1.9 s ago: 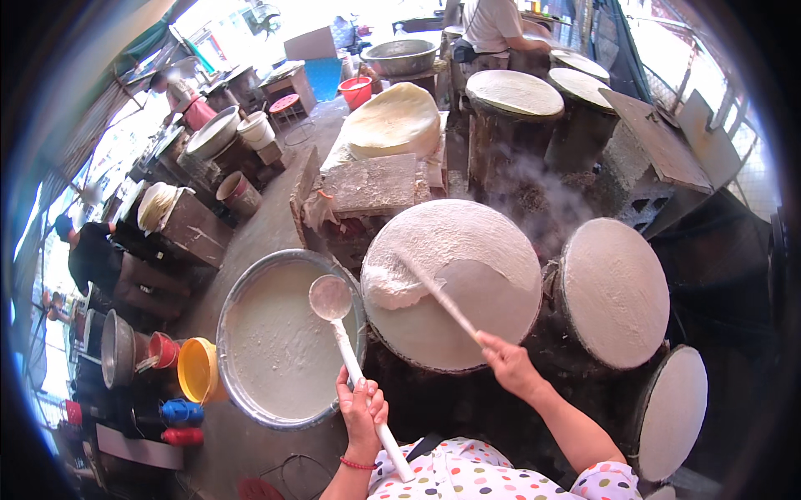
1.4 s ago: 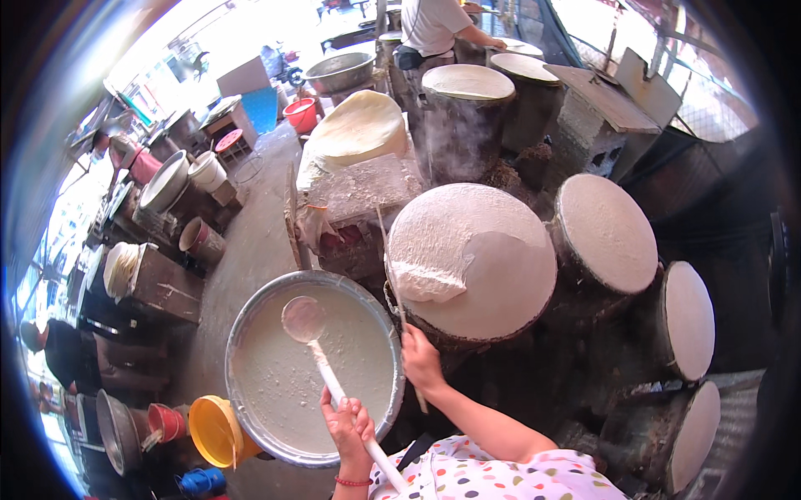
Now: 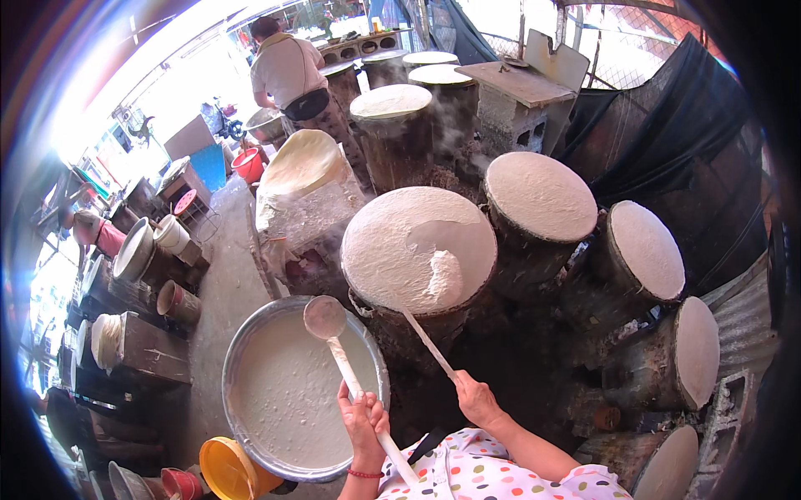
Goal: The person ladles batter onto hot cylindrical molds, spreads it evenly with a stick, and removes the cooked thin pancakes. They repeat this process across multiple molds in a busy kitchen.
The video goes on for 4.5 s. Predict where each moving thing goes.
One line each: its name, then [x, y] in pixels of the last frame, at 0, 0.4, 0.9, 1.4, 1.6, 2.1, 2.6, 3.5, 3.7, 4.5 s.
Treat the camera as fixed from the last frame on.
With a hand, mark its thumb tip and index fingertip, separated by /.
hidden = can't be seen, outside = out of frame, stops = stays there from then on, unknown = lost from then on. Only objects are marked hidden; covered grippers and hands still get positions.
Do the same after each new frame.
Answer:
metal ladle with long white handle: [352, 380] [367, 375] [374, 368] [381, 367] [385, 374] [396, 347] [385, 329] [377, 291] [396, 288] [393, 292]
flat wooden spreading stick: [434, 352] [465, 331] [464, 313] [484, 283] [480, 238] [463, 244] [442, 265] [452, 263] [459, 281] [468, 295]
left hand: [359, 393]/[347, 380] [373, 385]/[362, 372] [383, 378]/[369, 367] [389, 378]/[376, 368] [393, 382]/[380, 373] [401, 356]/[391, 346] [388, 337]/[382, 327] [387, 297]/[372, 285] [406, 290]/[388, 278] [382, 299]/[387, 293]
right hand: [462, 375]/[460, 374] [488, 356]/[484, 357] [508, 343]/[506, 344] [520, 308]/[520, 310] [515, 264]/[516, 268] [490, 288]/[489, 271] [470, 313]/[468, 294] [483, 288]/[475, 275] [496, 316]/[490, 300] [470, 310]/[467, 299]

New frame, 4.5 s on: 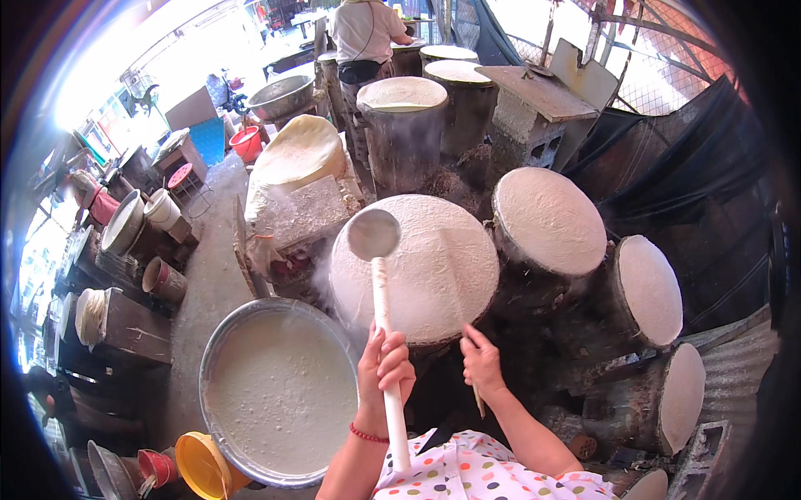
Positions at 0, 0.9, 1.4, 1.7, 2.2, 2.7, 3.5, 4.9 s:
metal ladle with long white handle: [383, 325] [307, 346] [514, 316] [584, 345] [636, 352] [663, 314] [690, 309] [666, 475]
flat wooden spreading stick: [463, 325] [402, 380] [593, 426] [625, 495] outside [689, 418] [703, 387] hidden
thin round cooked pancake: [681, 397] [681, 397] [681, 397] [681, 397] [681, 397] [684, 397] [693, 398] outside
left hand: [370, 331]/[377, 325] [303, 347]/[303, 360] [501, 333]/[497, 344] [573, 349]/[568, 360] [630, 354]/[628, 362] [655, 310]/[652, 316] [675, 319]/[673, 321] [662, 469]/[660, 471]
right hand: [463, 342]/[461, 329] [459, 425]/[455, 400] [553, 474]/[554, 470] [610, 478]/[605, 473] [650, 477]/[647, 474] [666, 411]/[678, 407] [700, 407]/[702, 405] outside

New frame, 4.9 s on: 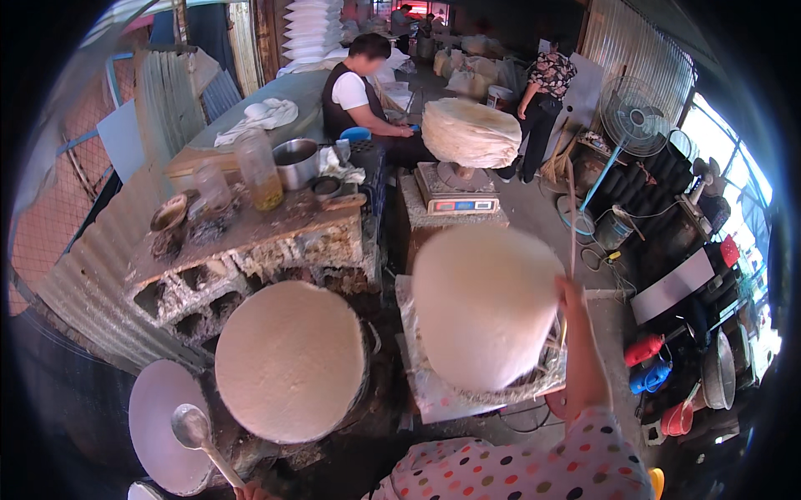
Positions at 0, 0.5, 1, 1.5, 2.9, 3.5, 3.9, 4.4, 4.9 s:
metal ladle with long white handle: [229, 472] [274, 432] [297, 435] [308, 390] [363, 353] outside outside outside outside
flat wooden spreading stick: [572, 250] [578, 281] [482, 119] [545, 130] [541, 142] [318, 425] outside outside outside
thin round cooked pancake: [486, 306] [504, 328] [524, 231] [491, 117] [473, 129] stops
left hand: [237, 496]/outside [278, 453]/[289, 465] [300, 459]/[310, 467] [326, 425]/[339, 434] [377, 377]/[393, 383] outside outside outside outside
right hand: [555, 280]/[560, 285] [562, 312]/[562, 317] [526, 166]/[525, 162] [546, 88]/[546, 89] [527, 146]/[523, 143] [407, 429]/[392, 432] outside outside outside

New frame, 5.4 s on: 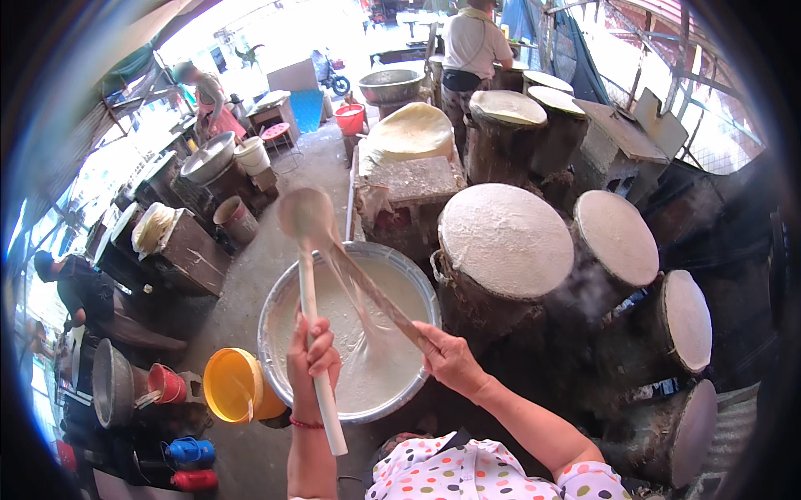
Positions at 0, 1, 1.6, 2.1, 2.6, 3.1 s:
metal ladle with long white handle: [310, 312] [613, 342] [707, 454] [690, 446] [729, 400] [711, 406]
flat wooden spreading stick: [388, 306] [603, 391] [662, 498] [666, 484] [663, 477] [679, 468]
left hand: [297, 318]/[308, 301] [600, 338]/[608, 347] [712, 450]/[712, 450] [685, 448]/[694, 448] [723, 405]/[731, 398] [709, 407]/[711, 403]
right hand: [422, 342]/[412, 325] [585, 432]/[603, 423] [645, 498]/outside [645, 488]/[651, 492] [657, 472]/[656, 476] [672, 468]/[676, 471]

